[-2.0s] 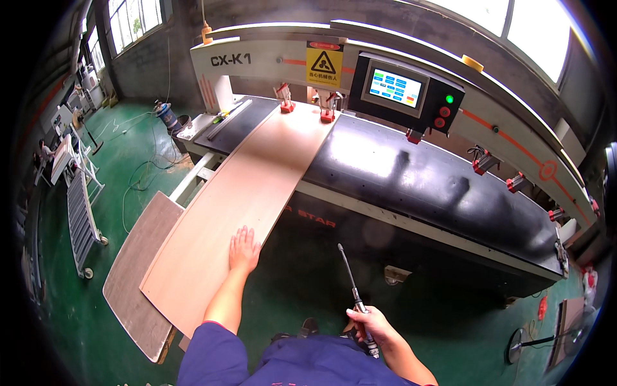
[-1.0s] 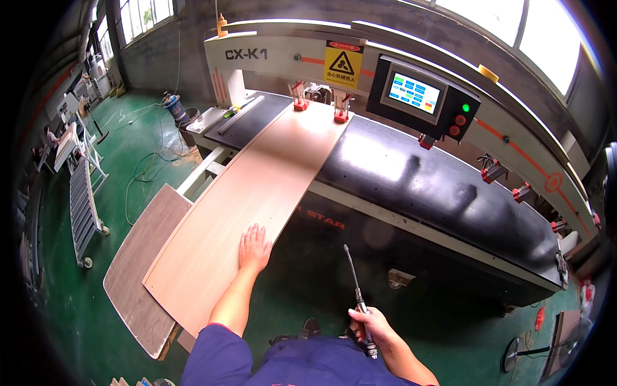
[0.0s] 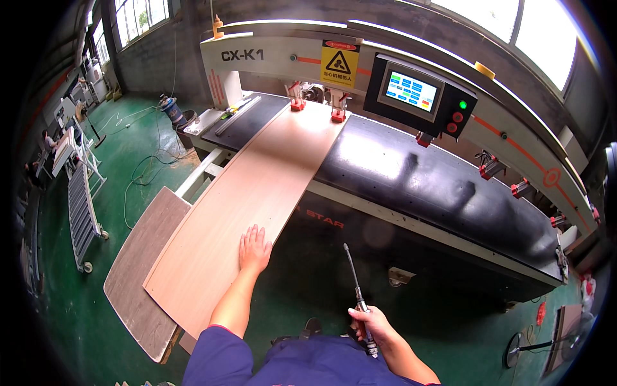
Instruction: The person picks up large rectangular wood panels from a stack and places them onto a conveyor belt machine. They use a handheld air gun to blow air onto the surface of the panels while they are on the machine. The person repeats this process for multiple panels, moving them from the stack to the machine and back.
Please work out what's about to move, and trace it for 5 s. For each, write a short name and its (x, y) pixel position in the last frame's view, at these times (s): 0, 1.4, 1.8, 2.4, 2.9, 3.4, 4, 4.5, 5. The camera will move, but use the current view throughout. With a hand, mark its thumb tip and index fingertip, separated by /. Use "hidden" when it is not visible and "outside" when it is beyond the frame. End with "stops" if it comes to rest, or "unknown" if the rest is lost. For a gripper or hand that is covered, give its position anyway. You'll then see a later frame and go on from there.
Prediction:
light wood panel: (250, 197) (250, 217) (255, 226) (250, 249) (233, 288) (236, 313) outside outside hidden
long-nozzle air gun with hose: (362, 308) (373, 250) (359, 209) (289, 176) (252, 178) (239, 186) (225, 331) outside hidden
right hand: (351, 310)/(359, 320) (363, 251)/(368, 262) (349, 212)/(357, 221) (282, 180)/(291, 185) (251, 183)/(255, 184) (238, 195)/(242, 190) (231, 337)/(235, 333) outside unknown

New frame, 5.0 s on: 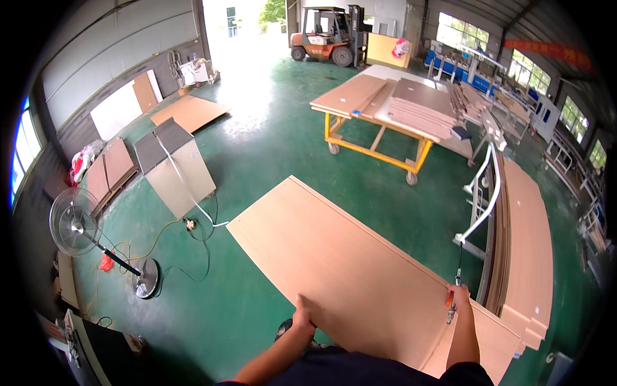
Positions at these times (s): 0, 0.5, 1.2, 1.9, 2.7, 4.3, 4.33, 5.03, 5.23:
light wood panel: (366, 285) (339, 198) (347, 149) (349, 132) (356, 110) (364, 102) (364, 103) (360, 107) (360, 107)
long-nozzle air gun with hose: (457, 285) (427, 209) (396, 153) (352, 132) (358, 97) (343, 97) (342, 97) (330, 89) (307, 90)
left hand: (299, 294)/(314, 296) (284, 187)/(297, 198) (309, 121)/(311, 129) (316, 102)/(314, 109) (334, 83)/(332, 87) (363, 75)/(364, 74) (364, 75)/(364, 75) (362, 84)/(365, 84) (345, 89)/(349, 89)
right hand: (450, 285)/(452, 291) (420, 211)/(422, 215) (392, 154)/(392, 156) (351, 133)/(349, 133) (357, 98)/(355, 98) (339, 97)/(341, 98) (339, 96)/(341, 98) (330, 88)/(330, 89) (310, 90)/(308, 90)

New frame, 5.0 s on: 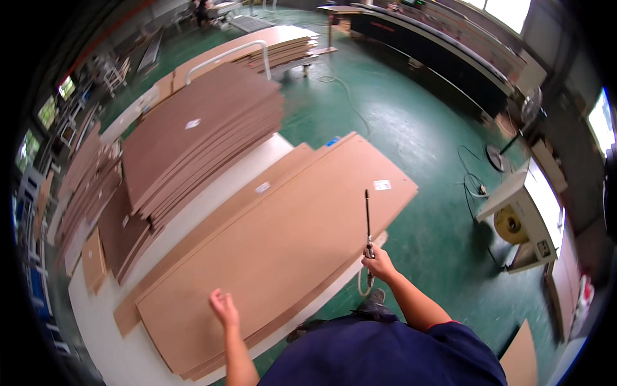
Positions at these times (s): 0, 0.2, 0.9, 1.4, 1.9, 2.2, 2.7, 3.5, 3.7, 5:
light wood panel: (280, 246) (280, 246) (325, 201) (323, 175) stops
large light wood panel with drilled holes: (231, 51) (231, 51) (231, 51) (231, 51) (231, 51) (231, 51) (231, 51) (231, 51) (250, 65) (252, 51)
long-nozzle air gun with hose: (369, 251) (430, 249) (474, 215) (449, 128) (424, 68) (410, 54) (369, 36) (317, 30) (311, 32) (312, 17)
left hand: (228, 296)/(218, 291) (318, 254)/(309, 245) (377, 169)/(367, 161) (374, 169)/(362, 161) (395, 134)/(393, 141) (357, 102)/(356, 106) (341, 55)/(339, 58) (279, 53)/(280, 57) (269, 53)/(272, 58) (272, 24)/(275, 26)
right hand: (365, 259)/(368, 256) (421, 258)/(425, 260) (478, 216)/(474, 218) (454, 130)/(449, 132) (423, 69)/(425, 71) (408, 55)/(409, 56) (368, 37)/(370, 38) (314, 30)/(317, 32) (308, 33)/(310, 34) (310, 18)/(311, 19)

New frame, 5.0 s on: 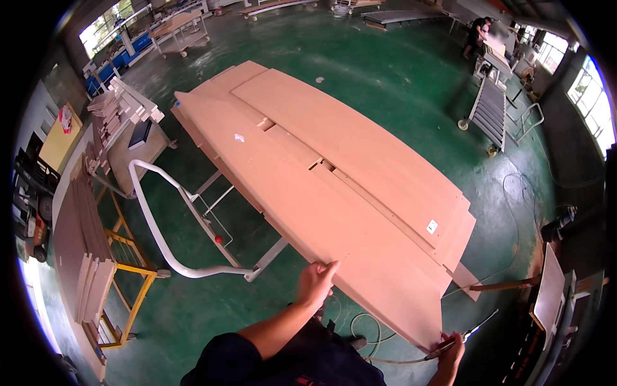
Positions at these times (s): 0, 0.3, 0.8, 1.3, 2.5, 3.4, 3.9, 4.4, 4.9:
large light wood panel with drilled holes: (304, 212) (303, 190) (299, 156) (345, 178) (326, 243) (306, 230) (315, 235) (328, 256) (332, 293)
long-nozzle air gun with hose: (460, 340) (482, 314) (505, 298) (496, 301) (423, 354) (419, 358) (440, 362) hidden hidden
left hand: (337, 262)/(329, 277) (361, 239)/(355, 253) (387, 207)/(385, 219) (394, 194)/(387, 207) (272, 256)/(285, 254) (260, 261)/(276, 258) (243, 233)/(253, 236) (246, 263)/(262, 259) (228, 317)/(248, 299)
right hand: (457, 333)/(451, 336) (478, 308)/(474, 313) (492, 298)/(487, 298) (493, 295)/(489, 294) (413, 352)/(410, 351) (412, 357)/(412, 355) (433, 360)/(428, 361) outside outside

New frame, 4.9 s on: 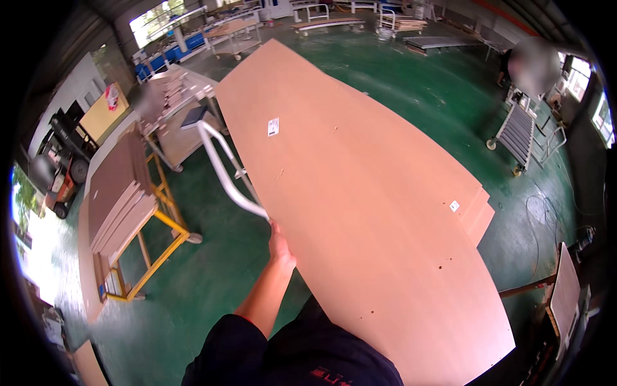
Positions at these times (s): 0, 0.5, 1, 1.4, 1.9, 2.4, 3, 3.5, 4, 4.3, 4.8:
large light wood panel with drilled holes: (362, 212) (237, 252) (121, 298) (107, 342) (102, 339) (105, 326) (115, 353) (111, 341) (88, 290) (77, 278) (82, 279)
long-nozzle air gun with hose: hidden hidden hidden hidden hidden hidden hidden outside (115, 361) (102, 335) (114, 361)
left hand: (270, 221)/(290, 212) (163, 303)/(181, 285) (116, 345)/(122, 330) (113, 379)/(116, 367) (105, 371)/(109, 362) (94, 348)/(101, 345) (94, 346)/(101, 344) (101, 346)/(105, 348) (104, 347)/(110, 353) (97, 334)/(98, 332) (91, 321)/(89, 318)
right hand: outside/(439, 383) (377, 382)/(369, 378) (233, 374)/(233, 371) (180, 380)/(182, 378) outside/(172, 385) outside outside outside (114, 361)/(115, 361) (100, 335)/(102, 335) (112, 357)/(114, 357)

